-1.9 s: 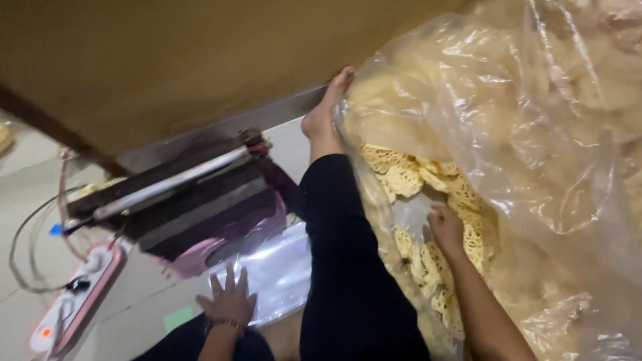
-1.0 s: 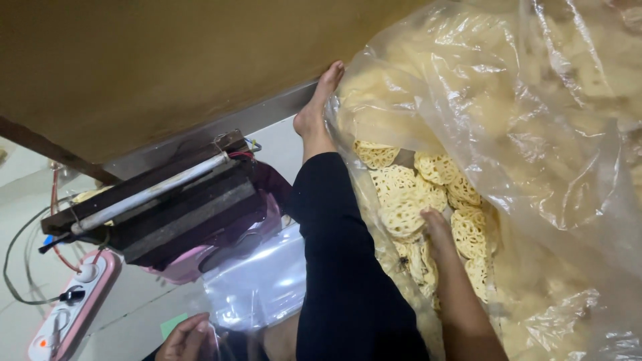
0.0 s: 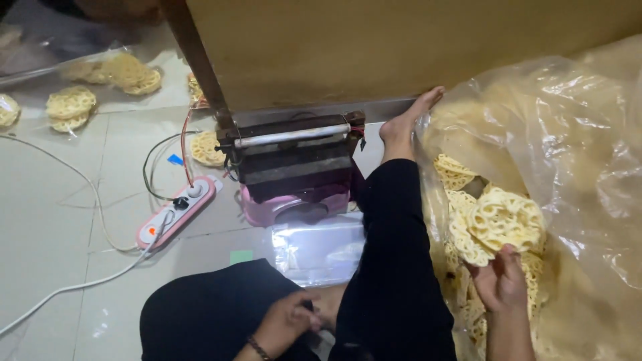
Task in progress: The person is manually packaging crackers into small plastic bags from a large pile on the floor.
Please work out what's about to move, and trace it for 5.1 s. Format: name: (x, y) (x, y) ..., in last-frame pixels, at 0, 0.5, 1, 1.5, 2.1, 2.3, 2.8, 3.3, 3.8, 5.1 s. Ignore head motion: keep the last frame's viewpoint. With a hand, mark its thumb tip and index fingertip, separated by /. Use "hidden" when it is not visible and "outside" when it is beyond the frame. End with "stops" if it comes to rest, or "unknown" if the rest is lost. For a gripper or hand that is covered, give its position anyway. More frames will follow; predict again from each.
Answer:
small clear plastic bag: (326, 339) (330, 304) (308, 312) (276, 322) (292, 311) (289, 306) (304, 306) (313, 302) (309, 292) (336, 329)
handful of yellow lattice crackers: (499, 226) (454, 230) (382, 251) (398, 231) (324, 264) (344, 246) (317, 267) (317, 272) (354, 226) (339, 323)
left hand: (307, 319)/(316, 299) (268, 278)/(274, 265) (267, 275)/(279, 258) (256, 292)/(251, 246) (262, 287)/(274, 263) (250, 282)/(254, 246) (269, 287)/(278, 253) (311, 299)/(317, 266) (293, 300)/(304, 266) outside/(330, 343)
right hand: (508, 248)/(499, 224) (467, 256)/(456, 224) (391, 275)/(382, 247) (405, 263)/(401, 245) (352, 284)/(343, 262) (362, 276)/(360, 238) (344, 286)/(338, 262) (334, 275)/(342, 253) (369, 252)/(359, 227) (359, 345)/(345, 325)

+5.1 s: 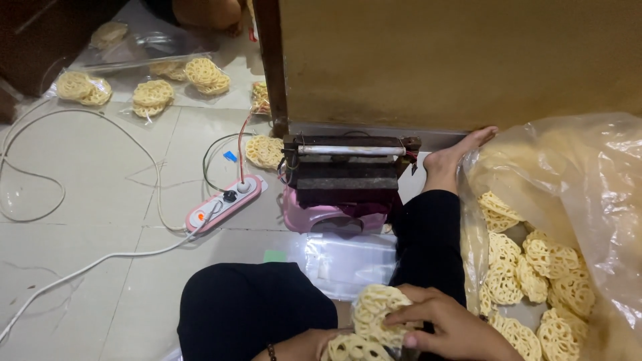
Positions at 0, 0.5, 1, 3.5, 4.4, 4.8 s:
small clear plastic bag: (369, 331) (356, 320) (362, 335) (359, 346) (367, 336) (367, 311)
handful of yellow lattice crackers: (373, 326) (355, 318) (362, 335) (359, 349) (363, 349) (366, 313)
left hand: outside/(360, 344) (341, 290)/(357, 294) (335, 326)/(352, 314) (346, 345)/(365, 324) (359, 351)/(373, 344) (349, 291)/(364, 283)
right hand: (397, 346)/(382, 326) (382, 323)/(380, 314) (388, 357)/(377, 335) outside/(379, 349) (396, 355)/(393, 357) (404, 286)/(398, 271)

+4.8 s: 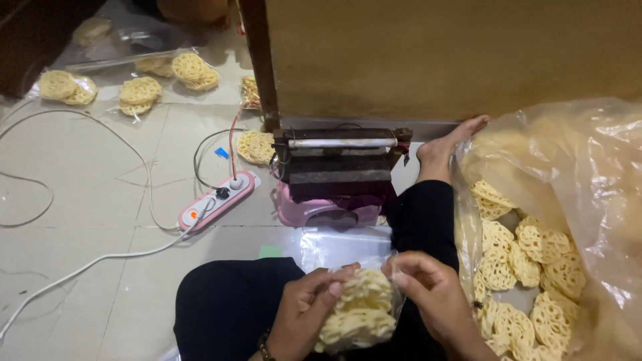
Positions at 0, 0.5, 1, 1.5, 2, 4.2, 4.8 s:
small clear plastic bag: (359, 309) (358, 286) (359, 276) (350, 201) (344, 199) (305, 290) (172, 133)
handful of yellow lattice crackers: (358, 311) (354, 291) (355, 277) (350, 203) (344, 202) (305, 290) (172, 132)
left hand: (340, 289)/(355, 281) (328, 272)/(336, 264) (321, 257)/(328, 247) (320, 174)/(324, 182) (308, 165)/(310, 164) (175, 304)/(169, 281) (312, 268)/(305, 247)
right hand: (396, 283)/(390, 268) (407, 280)/(399, 280) (408, 278)/(411, 272) (388, 172)/(387, 170) (376, 162)/(375, 161) (347, 300)/(332, 259) (486, 302)/(498, 291)

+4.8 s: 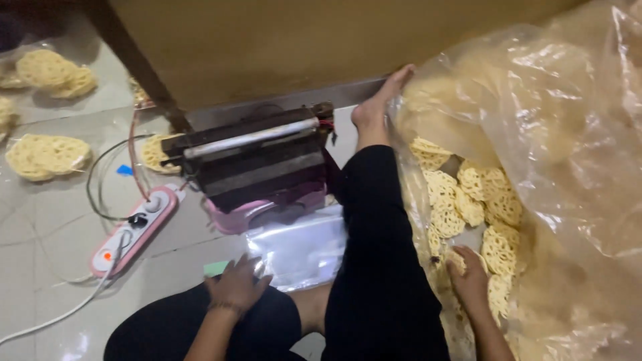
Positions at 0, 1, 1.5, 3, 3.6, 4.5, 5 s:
small clear plastic bag: (296, 251) (302, 293) (367, 327) (279, 346) (291, 347) (296, 347) (310, 351)
handful of yellow lattice crackers: (463, 261) (495, 244) (459, 212) (333, 339) (309, 328) (306, 323) (321, 317)
left hand: (269, 281)/(258, 259) (279, 294)/(279, 281) (340, 342)/(332, 303) (254, 311)/(252, 276) (255, 310)/(268, 295) (288, 336)/(304, 292) (294, 333)/(309, 290)
right hand: (447, 262)/(456, 248) (487, 253)/(498, 258) (465, 220)/(464, 223) outside/(345, 341) outside/(330, 343) (339, 351)/(320, 327) (352, 333)/(336, 309)

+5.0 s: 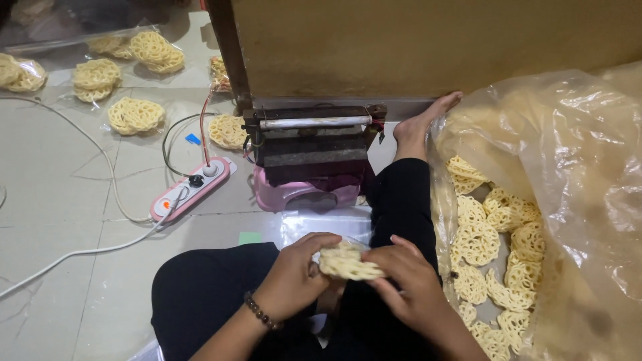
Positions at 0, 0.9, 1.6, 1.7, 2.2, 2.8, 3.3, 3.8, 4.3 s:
small clear plastic bag: (336, 286) (346, 305) (342, 297) (340, 298) (332, 273) (315, 249) (332, 184) (324, 175) (322, 182)
handful of yellow lattice crackers: (348, 264) (346, 305) (340, 301) (341, 303) (330, 278) (312, 251) (333, 187) (324, 178) (322, 185)
left hand: (321, 276)/(341, 242) (331, 322)/(336, 299) (331, 300)/(339, 270) (323, 288)/(333, 262) (303, 275)/(299, 268) (278, 257)/(292, 244) (297, 175)/(298, 175) (286, 141)/(287, 141) (285, 152)/(289, 151)
right hand: (373, 283)/(363, 259) (381, 281)/(367, 280) (398, 275)/(385, 253) (391, 272)/(385, 271) (388, 293)/(386, 287) (382, 267)/(379, 263) (372, 165)/(368, 162) (356, 139)/(355, 138) (361, 148)/(359, 146)

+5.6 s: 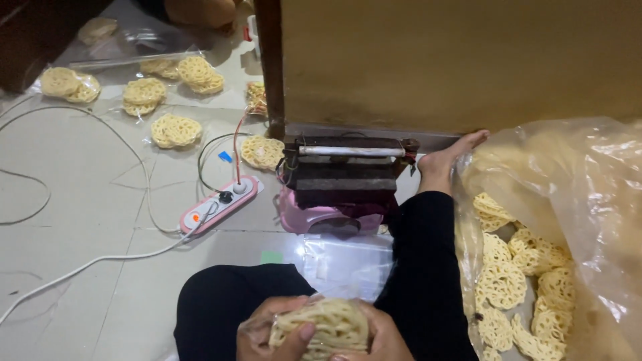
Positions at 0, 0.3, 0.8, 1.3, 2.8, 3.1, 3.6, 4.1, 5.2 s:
small clear plastic bag: (316, 327) (294, 332) (205, 102) stops
handful of yellow lattice crackers: (320, 328) (297, 335) (205, 102) stops
small clear plastic bag: hidden hidden (371, 244) (369, 248) (384, 258) (371, 287) (347, 315) (366, 311) (392, 317)
handful of yellow lattice crackers: hidden hidden hidden (496, 313) (420, 250) (416, 255) (422, 280) (389, 290) (409, 281)
left hand: (309, 332)/(306, 307) (276, 343)/(284, 317) (307, 301)/(309, 285) (339, 274)/(334, 248) (325, 274)/(352, 249) (346, 277)/(340, 257) (334, 288)/(338, 250) (339, 285)/(350, 262) (370, 314)/(375, 285)
right hand: (336, 358)/(331, 311) (308, 357)/(297, 317) (359, 248)/(354, 212) (480, 328)/(504, 313) (439, 266)/(428, 243) (437, 273)/(429, 257) (449, 298)/(444, 267) (405, 318)/(417, 299) (437, 292)/(424, 270)

